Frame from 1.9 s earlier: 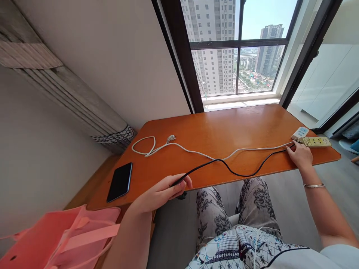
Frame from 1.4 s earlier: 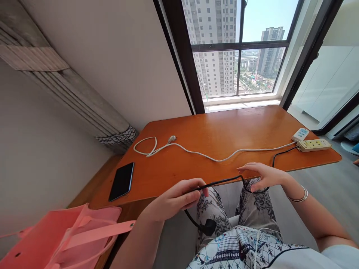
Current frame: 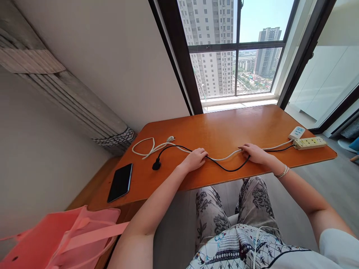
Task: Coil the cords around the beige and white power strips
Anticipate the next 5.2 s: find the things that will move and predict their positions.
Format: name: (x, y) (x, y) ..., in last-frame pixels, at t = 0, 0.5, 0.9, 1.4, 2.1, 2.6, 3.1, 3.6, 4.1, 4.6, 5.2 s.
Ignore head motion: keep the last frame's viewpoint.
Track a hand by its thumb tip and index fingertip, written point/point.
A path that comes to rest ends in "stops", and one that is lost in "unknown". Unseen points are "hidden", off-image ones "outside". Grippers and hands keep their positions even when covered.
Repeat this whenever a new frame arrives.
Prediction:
beige power strip with black cord: (310, 143) (308, 142) (306, 145) (267, 148) (258, 151) (248, 158) (253, 157) (237, 163) (241, 169) (227, 172) (230, 186)
white power strip with white cord: (297, 133) (290, 135) (286, 133) (254, 139) (246, 141) (236, 146) (238, 145) (222, 150) (225, 156) (222, 147) (227, 149)
left hand: (203, 159)/(207, 158) (198, 144)/(201, 144) (193, 138)/(192, 139) (202, 124)/(203, 133) (227, 123)/(233, 128) (224, 133)/(222, 142) (230, 144)/(226, 145) (203, 135)/(209, 143) (211, 145)/(214, 150) (191, 127)/(196, 136) (220, 130)/(220, 137)
right hand: (245, 154)/(237, 148) (235, 163)/(229, 142) (239, 119)/(239, 124) (236, 46)/(238, 63) (225, 44)/(223, 64) unknown

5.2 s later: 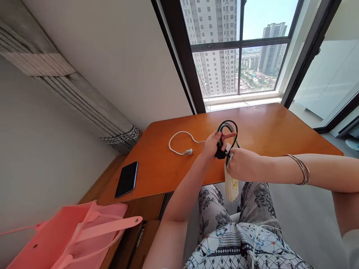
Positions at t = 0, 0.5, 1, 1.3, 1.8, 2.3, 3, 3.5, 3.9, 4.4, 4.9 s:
beige power strip with black cord: (232, 185) (234, 188) (232, 189) (233, 189) (232, 192) (231, 191) (231, 194) stops
white power strip with white cord: (229, 148) (239, 160) (239, 158) (240, 157) (239, 158) (239, 156) (241, 160) (240, 162) (241, 164) (243, 164) (244, 166)
left hand: (222, 129)/(222, 136) (214, 142)/(233, 148) (236, 154)/(236, 143) (233, 151)/(225, 130) (225, 143)/(229, 133) (226, 140)/(229, 131) (224, 144)/(231, 141) (223, 142)/(229, 146) (224, 143)/(229, 144) (227, 142)/(226, 144) (227, 145)/(228, 145)
right hand: (234, 167)/(236, 173) (215, 131)/(222, 137) (227, 126)/(230, 133) (232, 131)/(231, 133) (231, 144)/(228, 134) (239, 140)/(232, 137) (235, 146)/(228, 146) (234, 147)/(228, 147) (229, 149)/(227, 147) (229, 145)/(228, 145) (230, 145)/(230, 144)

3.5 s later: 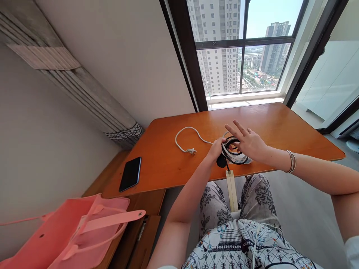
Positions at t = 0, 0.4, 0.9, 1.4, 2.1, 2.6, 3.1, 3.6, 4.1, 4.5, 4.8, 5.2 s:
beige power strip with black cord: (232, 190) (232, 191) (232, 192) (232, 191) (231, 185) (229, 178) (234, 183) (234, 184) (234, 184) (234, 185) (234, 187) (235, 190)
white power strip with white cord: (243, 159) (243, 161) (246, 162) (246, 164) (241, 162) (240, 151) (241, 155) (240, 155) (242, 154) (241, 154) (242, 153) (245, 154)
left hand: (226, 139)/(231, 143) (227, 140)/(232, 142) (230, 139)/(229, 141) (229, 143)/(230, 143) (230, 138)/(230, 139) (229, 123)/(232, 125) (227, 132)/(229, 132) (229, 134)/(230, 131) (226, 132)/(228, 130) (226, 131)/(227, 127) (232, 138)/(228, 128) (234, 144)/(233, 127)
right hand: (236, 144)/(231, 144) (232, 147)/(229, 144) (232, 143)/(230, 143) (233, 143)/(232, 142) (229, 141)/(232, 141) (231, 128)/(233, 129) (232, 133)/(231, 134) (232, 136)/(232, 136) (232, 134)/(232, 133) (229, 135)/(228, 134) (229, 137)/(227, 137) (233, 140)/(228, 140)

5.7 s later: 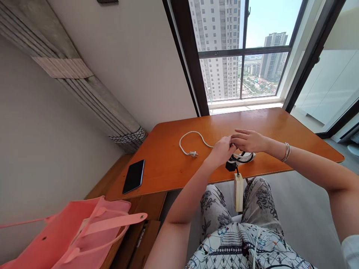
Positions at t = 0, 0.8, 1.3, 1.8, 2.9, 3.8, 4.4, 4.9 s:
beige power strip with black cord: (238, 192) (239, 190) (240, 186) (244, 179) (249, 179) (250, 173) (251, 175) (248, 178)
white power strip with white cord: (247, 157) (245, 157) (247, 159) (247, 151) (247, 147) (249, 144) (256, 147) (246, 150)
left hand: (233, 144)/(236, 142) (233, 140)/(234, 141) (234, 138)/(238, 132) (248, 146)/(241, 131) (246, 143)/(239, 127) (217, 129)/(221, 129) (193, 144)/(190, 142) (226, 132)/(221, 129)
right hand: (235, 145)/(233, 146) (233, 140)/(233, 140) (235, 143)/(233, 145) (236, 127)/(234, 131) (237, 135)/(241, 135) (243, 120)/(245, 124) (239, 121)/(245, 126) (232, 125)/(236, 132)

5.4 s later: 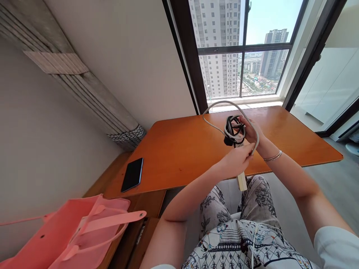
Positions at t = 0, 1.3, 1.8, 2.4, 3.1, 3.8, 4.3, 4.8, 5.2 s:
beige power strip with black cord: (242, 179) (238, 164) (233, 162) (216, 160) (204, 150) (166, 152) (161, 148) stops
white power strip with white cord: (240, 140) (243, 138) (238, 141) (221, 145) (213, 146) (182, 137) (178, 139) stops
left hand: (252, 155)/(259, 149) (240, 141)/(239, 141) (234, 140)/(233, 136) (222, 140)/(219, 142) (220, 155)/(212, 141) (184, 145)/(184, 136) (200, 142)/(196, 133) (218, 146)/(220, 142) (217, 146)/(220, 143)
right hand: (237, 113)/(239, 120) (247, 112)/(246, 114) (237, 120)/(238, 117) (215, 160)/(223, 138) (217, 142)/(210, 144) (232, 139)/(230, 139) (229, 145)/(226, 145) stops

